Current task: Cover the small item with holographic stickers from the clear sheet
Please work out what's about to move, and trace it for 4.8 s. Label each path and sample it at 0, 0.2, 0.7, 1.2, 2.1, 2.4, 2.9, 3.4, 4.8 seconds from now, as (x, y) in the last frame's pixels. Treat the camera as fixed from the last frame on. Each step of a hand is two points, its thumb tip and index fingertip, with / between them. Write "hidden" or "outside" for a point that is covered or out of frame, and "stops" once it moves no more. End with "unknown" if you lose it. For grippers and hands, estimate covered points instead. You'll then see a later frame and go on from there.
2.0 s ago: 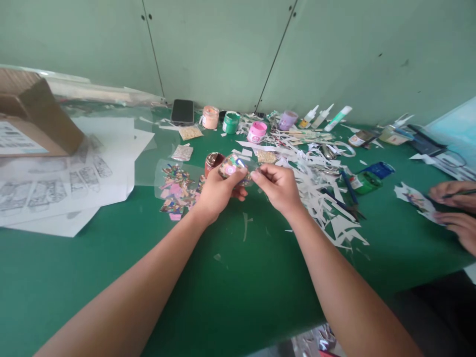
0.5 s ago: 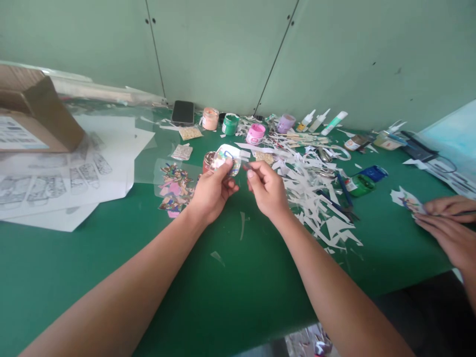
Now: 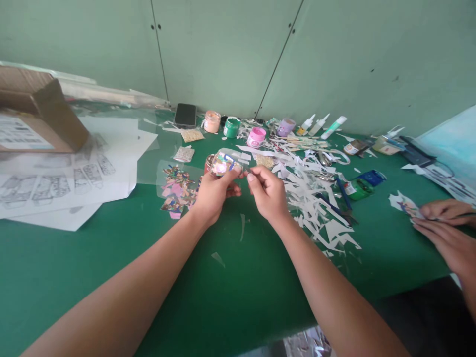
left hand: (246, 168)/(239, 171) (249, 171)/(242, 175) (244, 170)/(241, 180) (244, 172)/(240, 179) (248, 173)/(242, 181) (249, 175)/(245, 183) stops
right hand: (249, 174)/(246, 180) (249, 174)/(247, 182) (247, 177)/(241, 178) stops

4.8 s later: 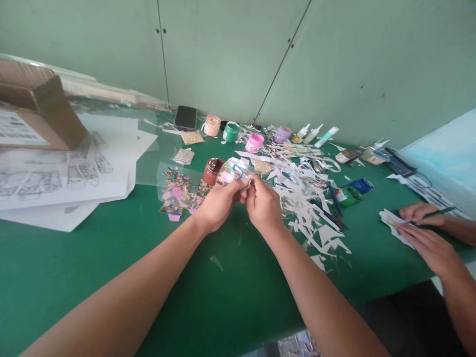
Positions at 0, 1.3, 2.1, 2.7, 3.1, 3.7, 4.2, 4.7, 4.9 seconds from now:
small colorful holographic piece with clear film: (236, 172) (238, 172) (243, 182) (228, 169) (231, 172) stops
left hand: (251, 181)/(244, 191) (250, 183)/(245, 194) (260, 190)/(248, 204) (241, 173)/(236, 189) (247, 177)/(240, 191) (246, 179)/(239, 193) (243, 180)/(236, 196) (245, 183)/(234, 195) (245, 184)/(236, 194)
right hand: (251, 186)/(240, 181) (252, 187)/(243, 181) (250, 189)/(242, 176) (254, 176)/(246, 180) (247, 182)/(244, 192) (245, 186)/(238, 185) stops

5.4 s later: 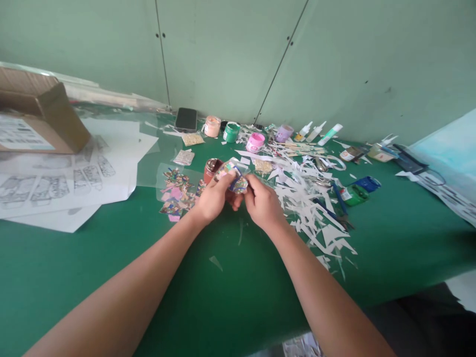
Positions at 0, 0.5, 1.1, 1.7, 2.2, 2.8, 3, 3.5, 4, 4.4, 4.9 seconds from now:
small colorful holographic piece with clear film: (234, 176) (232, 173) (238, 178) (241, 183) (242, 185) (247, 185) (247, 186) (246, 188) stops
left hand: (238, 171)/(238, 195) (237, 168)/(233, 185) (242, 176)/(237, 190) (251, 182)/(240, 192) (254, 181)/(240, 196) (256, 179)/(246, 195) (257, 181)/(246, 197) (258, 188)/(236, 200) (256, 190)/(236, 205) (255, 185)/(238, 201) (254, 185)/(238, 202)
right hand: (245, 187)/(235, 183) (245, 184)/(238, 185) (246, 182)/(244, 192) (244, 189)/(244, 197) (246, 191)/(243, 199) (247, 192)/(245, 196) (245, 192)/(242, 196) (244, 194)/(236, 190) (244, 196)/(238, 196) (246, 193)/(238, 193) (245, 193)/(236, 192)

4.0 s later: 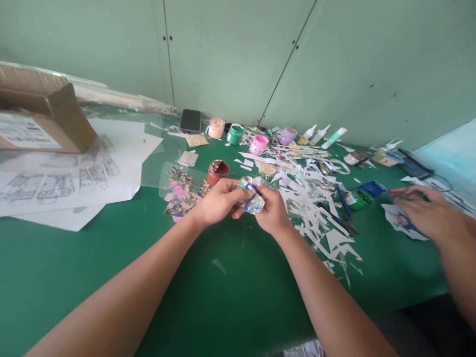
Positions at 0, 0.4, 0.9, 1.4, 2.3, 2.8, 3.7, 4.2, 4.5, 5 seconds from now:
small colorful holographic piece with clear film: (251, 195) (252, 195) (252, 194) (250, 195) (248, 190) stops
left hand: (262, 192)/(241, 207) (261, 187)/(243, 202) (260, 187)/(243, 204) (262, 191)/(238, 205) (261, 180)/(244, 190) (262, 178)/(254, 187) (262, 178)/(253, 190) (264, 179)/(252, 190) (263, 179)/(253, 192) (257, 178)/(251, 190)
right hand: (248, 198)/(242, 198) (251, 195)/(242, 195) (250, 195)/(241, 193) (247, 195)/(239, 197) (251, 189)/(246, 179) (249, 187)/(246, 182) (254, 190)/(244, 185) (253, 192)/(244, 182) (254, 192)/(244, 189) (254, 191)/(243, 183)

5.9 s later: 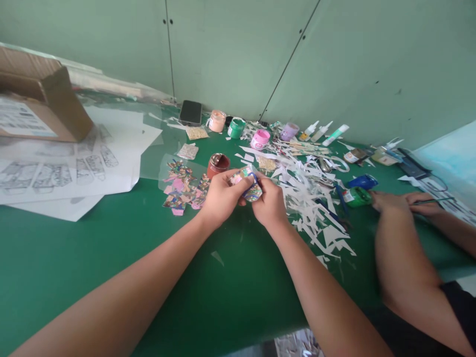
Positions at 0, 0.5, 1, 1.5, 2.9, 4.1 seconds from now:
small colorful holographic piece with clear film: (249, 183) (248, 185) (248, 190) (248, 189) (251, 186) (238, 177)
left hand: (261, 177)/(251, 186) (260, 177)/(251, 186) (264, 185)/(250, 191) (260, 183)/(249, 189) (266, 182)/(253, 191) (238, 166)/(233, 180)
right hand: (250, 187)/(243, 179) (250, 186)/(243, 182) (249, 187)/(242, 188) (249, 187)/(239, 188) (248, 184)/(245, 177) (250, 196)/(247, 204)

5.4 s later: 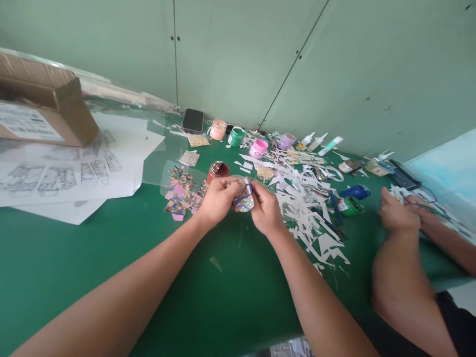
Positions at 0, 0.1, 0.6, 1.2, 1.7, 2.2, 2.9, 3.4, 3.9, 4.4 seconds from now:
small colorful holographic piece with clear film: (244, 195) (244, 196) (244, 196) (245, 195) (245, 197) (245, 194) (245, 206) (242, 206) stops
left hand: (248, 183)/(239, 196) (250, 184)/(242, 195) (253, 181)/(239, 195) (251, 180)/(236, 197) (255, 180)/(237, 197) (252, 177)/(237, 194) (256, 187)/(246, 198) (258, 185)/(244, 196) (266, 190)/(247, 199) (261, 191)/(246, 198)
right hand: (248, 191)/(238, 187) (247, 192)/(237, 187) (246, 198)/(238, 183) (240, 195)/(237, 183) (242, 194)/(239, 185) (246, 190)/(241, 188) (259, 182)/(260, 194) (252, 183)/(258, 197) stops

